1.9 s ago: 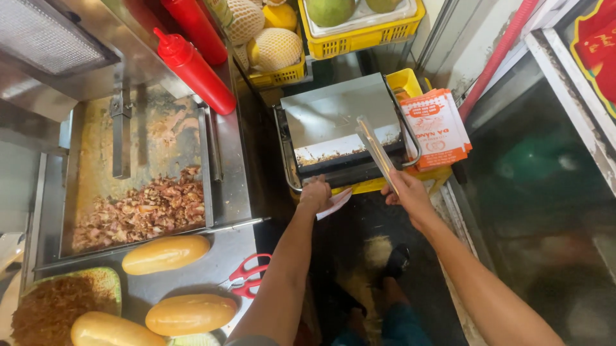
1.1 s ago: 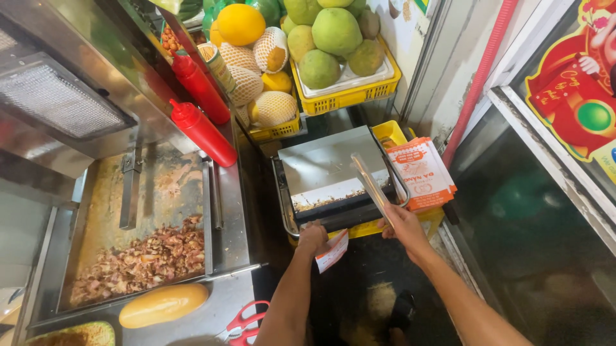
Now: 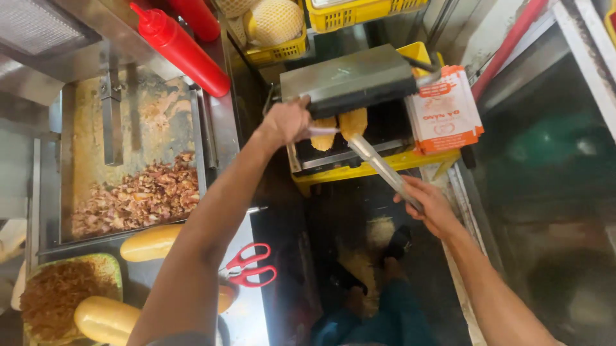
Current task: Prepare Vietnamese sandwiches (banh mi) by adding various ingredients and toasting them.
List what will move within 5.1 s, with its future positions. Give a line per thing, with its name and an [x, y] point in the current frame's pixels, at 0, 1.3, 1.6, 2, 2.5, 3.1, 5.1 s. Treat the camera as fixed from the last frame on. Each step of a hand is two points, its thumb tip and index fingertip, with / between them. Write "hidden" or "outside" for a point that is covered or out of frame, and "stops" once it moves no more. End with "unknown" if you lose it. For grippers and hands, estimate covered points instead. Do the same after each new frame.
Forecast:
metal tongs: [383, 171] [426, 192] [498, 224] [393, 167] [271, 215] [175, 200] hidden
steel sandwich press: [348, 88] [346, 76] [351, 111] [332, 124] stops
orange and white paper sleeve: [321, 131] [320, 120] [336, 194] [255, 134] [147, 244] [128, 303] hidden
toasted ridged sandwich: [353, 122] [392, 160] [441, 199] [317, 163] [238, 214] [177, 284] hidden
left hand: [305, 129]/[299, 127] [314, 121]/[306, 112] [333, 187]/[324, 188] [264, 168]/[263, 171] [198, 247]/[197, 252] [110, 338]/[127, 321] outside
right hand: [407, 185]/[394, 178] [449, 213]/[444, 204] [549, 246]/[533, 234] [439, 167]/[416, 158] [303, 207]/[286, 198] [206, 198]/[195, 183] unknown

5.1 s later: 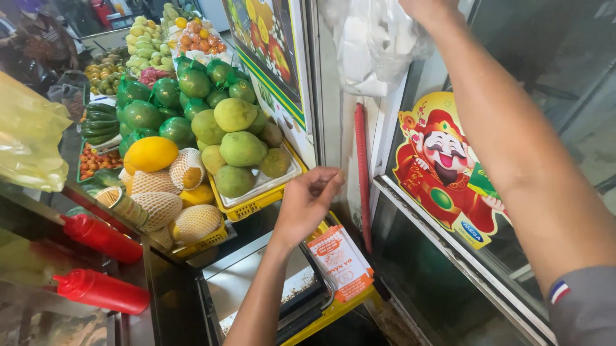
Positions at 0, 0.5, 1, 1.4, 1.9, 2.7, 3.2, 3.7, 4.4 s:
clear plastic bag: hidden [380, 30] [314, 202] [268, 274] outside outside outside outside outside
left hand: [338, 179]/[340, 175] [391, 47]/[354, 6] [239, 213]/[248, 209] [217, 326]/[207, 310] outside outside outside outside outside

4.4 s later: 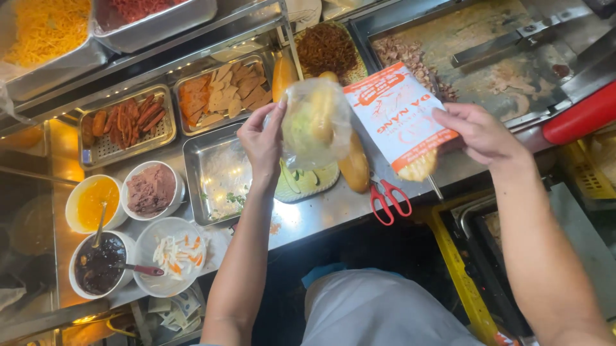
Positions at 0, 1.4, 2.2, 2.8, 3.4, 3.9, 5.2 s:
metal tongs: [434, 107] [434, 107] [434, 107] [434, 107] [434, 107] [484, 92] outside
steel sandwich press: [549, 259] [549, 259] [549, 259] [549, 259] [549, 259] [549, 259] outside
orange and white paper sleeve: [398, 115] [389, 115] [373, 94] stops
orange and white paper sleeve: hidden outside outside outside outside [496, 191] [593, 291]
clear plastic bag: [316, 123] [387, 130] [396, 112] stops
left hand: [281, 105]/[283, 104] [408, 130]/[395, 106] outside outside [573, 217]/[563, 228] [455, 199]/[446, 195] [533, 260]/[539, 254]
right hand: [430, 117]/[418, 118] [540, 205]/[528, 197] outside outside outside [481, 117]/[499, 108] outside

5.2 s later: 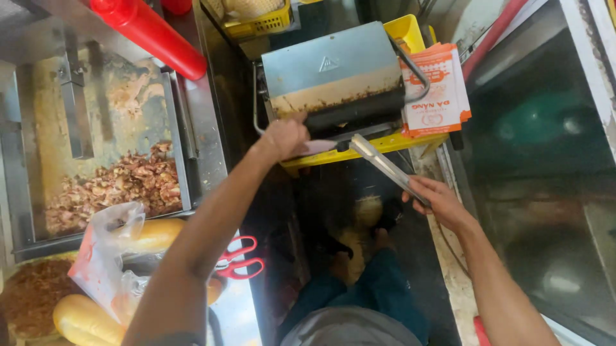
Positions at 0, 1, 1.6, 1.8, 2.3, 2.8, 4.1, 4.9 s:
metal tongs: [389, 170] [385, 149] [472, 182] [433, 160] [325, 136] [220, 159] [158, 148] [158, 148]
steel sandwich press: [334, 77] [327, 51] [336, 86] [329, 87] [298, 109] stops
orange and white paper sleeve: [316, 147] [296, 82] [335, 171] [332, 172] outside outside [68, 287] outside
toasted ridged sandwich: hidden [360, 107] [415, 141] [371, 131] [236, 164] [133, 227] [188, 191] hidden
clear plastic bag: [114, 258] [114, 258] [114, 258] [114, 258] [114, 258] [114, 258] [96, 264] [98, 266]
left hand: [303, 150]/[298, 141] [293, 96]/[279, 95] [329, 173]/[321, 166] [322, 172]/[318, 170] [133, 186]/[140, 194] [58, 299]/[33, 306] [91, 314]/[89, 329] outside
right hand: [411, 181]/[401, 182] [400, 165]/[395, 159] [507, 205]/[494, 192] [471, 176]/[456, 165] [369, 146]/[346, 138] [213, 204]/[201, 194] [138, 201]/[145, 207] [95, 274]/[66, 279]

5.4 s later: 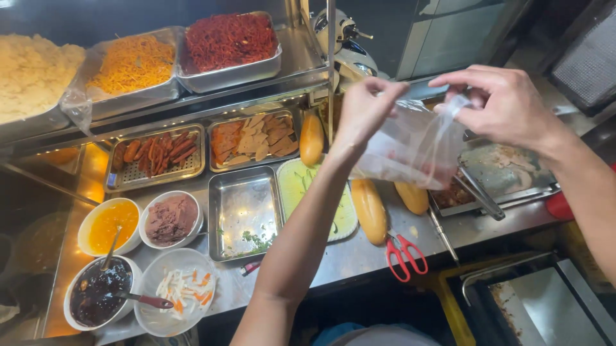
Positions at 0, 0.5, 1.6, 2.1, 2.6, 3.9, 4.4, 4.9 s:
orange and white paper sleeve: [409, 159] [406, 208] hidden [343, 79] hidden hidden hidden hidden
clear plastic bag: [412, 142] [415, 204] hidden [347, 84] [341, 76] hidden hidden hidden
left hand: [402, 91]/[392, 92] [430, 148]/[426, 117] [296, 216]/[286, 224] [295, 208]/[281, 214] [290, 212]/[274, 218] [378, 182]/[389, 188] [517, 290]/[522, 279] [487, 319]/[512, 311]
right hand: [444, 111]/[432, 80] [445, 146]/[426, 137] unknown

